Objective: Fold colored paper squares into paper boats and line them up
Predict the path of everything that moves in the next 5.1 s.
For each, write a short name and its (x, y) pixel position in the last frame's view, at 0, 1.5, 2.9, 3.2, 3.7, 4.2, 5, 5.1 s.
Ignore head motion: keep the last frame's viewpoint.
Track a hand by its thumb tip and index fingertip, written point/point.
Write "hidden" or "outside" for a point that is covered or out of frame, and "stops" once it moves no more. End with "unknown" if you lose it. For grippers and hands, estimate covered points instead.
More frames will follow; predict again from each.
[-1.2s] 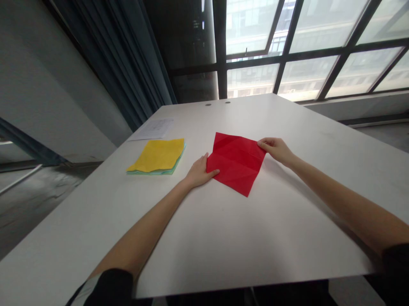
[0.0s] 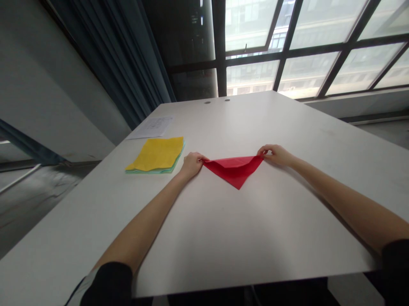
red paper square: (235, 170) (236, 169) (234, 167) (236, 160) (242, 165) (235, 166) (236, 164) (237, 162)
left hand: (202, 161)/(208, 161) (232, 176)/(222, 159) (222, 161)/(216, 155) (222, 161)/(209, 150) (227, 172)/(217, 159) (214, 163)/(209, 158) (209, 162)/(210, 161) (208, 162)/(209, 161)
right hand: (262, 156)/(258, 157) (243, 185)/(236, 161) (248, 163)/(245, 164) (253, 147)/(252, 149) (259, 149)/(256, 142) (252, 162)/(250, 157) (257, 158)/(253, 150) (258, 158)/(254, 154)

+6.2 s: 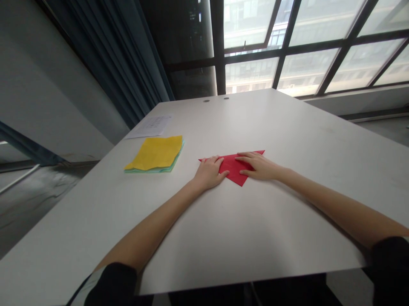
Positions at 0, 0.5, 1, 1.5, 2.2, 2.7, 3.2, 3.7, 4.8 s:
red paper square: (234, 167) (234, 167) (234, 167) (232, 170) (238, 155) (229, 159) (231, 159) stops
left hand: (228, 170)/(224, 159) (227, 173)/(212, 157) (223, 171)/(212, 155) (216, 160)/(213, 156) (216, 152)/(199, 141) (205, 151)/(207, 150) (218, 159)/(217, 153) (219, 157)/(217, 150) (217, 154)/(215, 152)
right hand: (241, 172)/(236, 159) (247, 175)/(243, 155) (249, 174)/(241, 158) (248, 163)/(247, 163) (261, 137)/(257, 146) (246, 157)/(242, 151) (246, 159)/(243, 154) (247, 155)/(243, 150) (247, 150)/(247, 149)

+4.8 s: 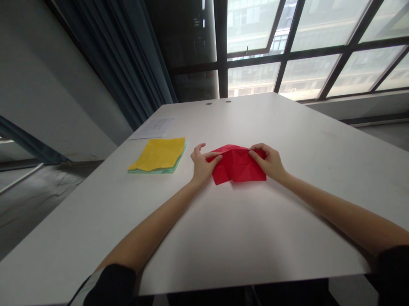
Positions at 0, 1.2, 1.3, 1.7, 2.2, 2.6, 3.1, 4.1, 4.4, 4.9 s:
left hand: (220, 156)/(218, 154) (223, 158)/(225, 159) (225, 158)/(227, 159) (231, 157)/(230, 156) (229, 163)/(225, 154) (222, 164)/(225, 164) (230, 173)/(228, 175) (228, 170)/(223, 166) (223, 166)/(221, 164) (223, 167)/(221, 162)
right hand: (251, 153)/(250, 152) (250, 153)/(251, 154) (249, 153)/(249, 154) (244, 159)/(244, 158) (245, 156)/(246, 157) (242, 168)/(238, 167) (242, 171)/(238, 168) (246, 167)/(241, 162) (248, 165)/(244, 158) (248, 166)/(246, 160)

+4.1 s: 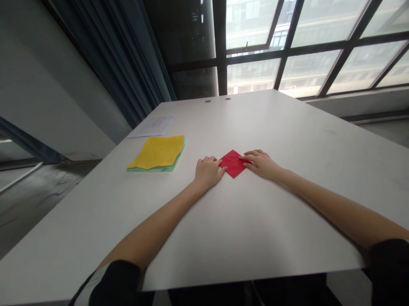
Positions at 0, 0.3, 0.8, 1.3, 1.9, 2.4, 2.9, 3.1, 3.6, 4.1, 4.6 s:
left hand: (227, 168)/(221, 163) (222, 164)/(220, 161) (222, 165)/(219, 159) (219, 165)/(220, 165) (221, 168)/(226, 168) (234, 173)/(226, 167) (226, 166)/(221, 161) (225, 166)/(222, 160) (222, 168)/(224, 163) (219, 170)/(227, 167) (222, 171)/(229, 172)
right hand: (245, 164)/(240, 159) (247, 162)/(242, 155) (247, 163)/(244, 157) (250, 163)/(244, 164) (251, 163)/(242, 162) (245, 166)/(243, 162) (246, 166)/(243, 163) (245, 166)/(243, 163) (245, 166)/(243, 163) (245, 166)/(243, 163) (243, 172)/(235, 173)

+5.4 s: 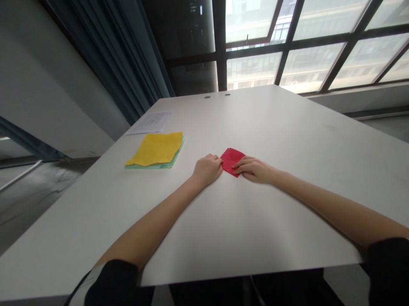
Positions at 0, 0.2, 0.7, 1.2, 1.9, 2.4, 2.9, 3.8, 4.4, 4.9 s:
red paper square: (232, 162) (231, 161) (232, 160) (228, 144) (239, 145) (233, 160) (234, 160) (230, 162) stops
left hand: (221, 166)/(223, 165) (218, 163)/(217, 163) (223, 162)/(221, 164) (225, 157)/(221, 152) (218, 159)/(221, 155) (219, 159)/(221, 156) (221, 162)/(221, 157) stops
right hand: (244, 173)/(234, 176) (244, 173)/(234, 175) (244, 172)/(236, 176) (239, 158)/(246, 147) (250, 148)/(251, 145) (243, 174)/(234, 176) (244, 160)/(244, 151) (241, 170)/(239, 167) (241, 169)/(236, 159) (242, 169)/(232, 158)

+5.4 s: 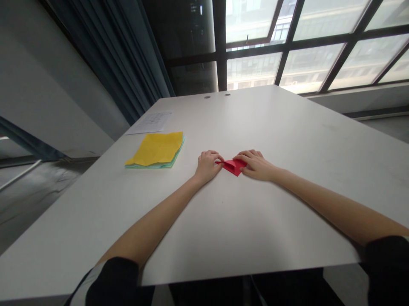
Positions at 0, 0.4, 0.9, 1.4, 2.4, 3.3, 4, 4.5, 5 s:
left hand: (221, 164)/(223, 162) (222, 165)/(225, 165) (226, 165)/(223, 164) (225, 164)/(225, 163) (233, 156)/(227, 155) (231, 159)/(226, 159) (227, 163)/(227, 161) (237, 161)/(232, 159) (231, 164)/(230, 159)
right hand: (243, 169)/(234, 160) (242, 169)/(233, 166) (238, 179)/(238, 177) (239, 173)/(238, 173) (233, 167)/(230, 159) (235, 164)/(230, 157) (235, 167)/(229, 161) (238, 166)/(232, 160) (237, 164)/(234, 158)

